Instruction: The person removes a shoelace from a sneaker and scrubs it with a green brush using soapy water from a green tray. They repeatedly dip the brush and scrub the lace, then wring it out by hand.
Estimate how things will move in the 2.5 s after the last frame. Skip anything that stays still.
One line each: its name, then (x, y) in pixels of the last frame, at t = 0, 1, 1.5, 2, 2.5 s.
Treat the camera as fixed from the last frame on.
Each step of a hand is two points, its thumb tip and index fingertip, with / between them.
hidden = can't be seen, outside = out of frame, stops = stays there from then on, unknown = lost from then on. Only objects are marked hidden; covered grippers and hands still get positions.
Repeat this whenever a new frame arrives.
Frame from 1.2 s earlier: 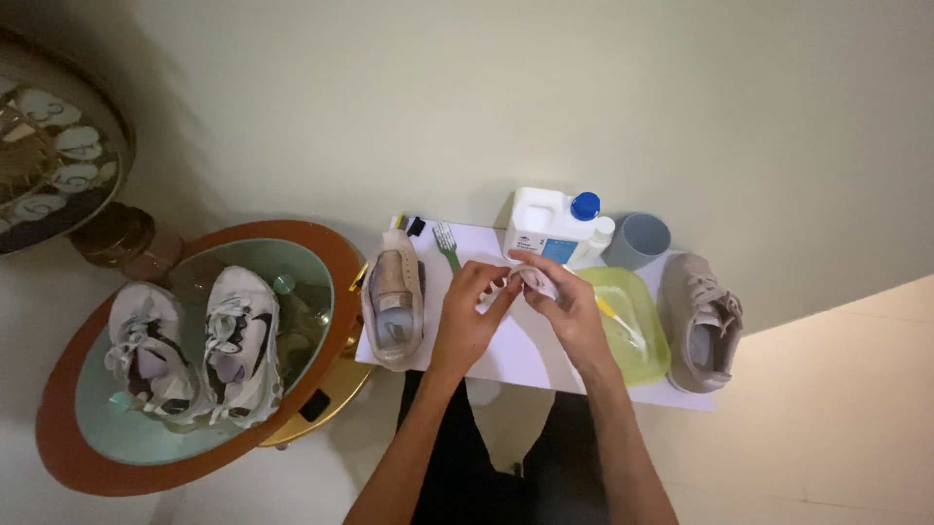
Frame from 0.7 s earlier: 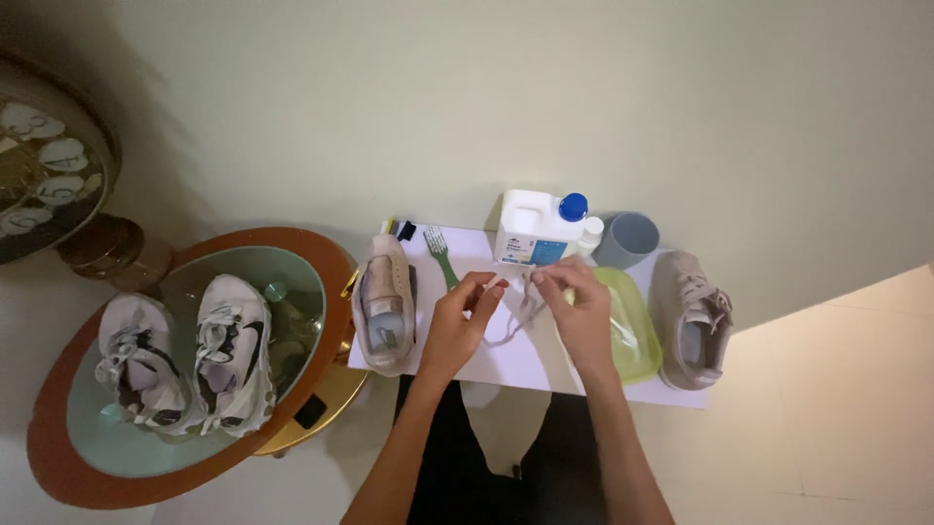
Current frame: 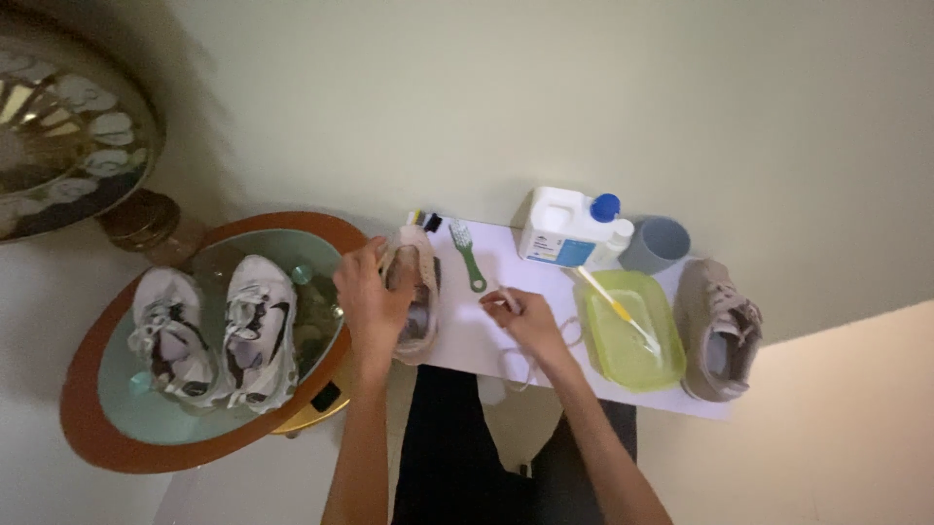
pale shoelace: (520, 344) (513, 278) (524, 266) (510, 242) (554, 265)
left hand: (408, 268)/(385, 240) (506, 300)/(501, 326) (515, 246)/(517, 296) (450, 189)/(477, 212) (541, 251)/(556, 274)
right hand: (484, 309)/(482, 302) (569, 208)/(549, 200) (561, 233)/(497, 219) (543, 256)/(528, 280) (639, 207)/(597, 239)

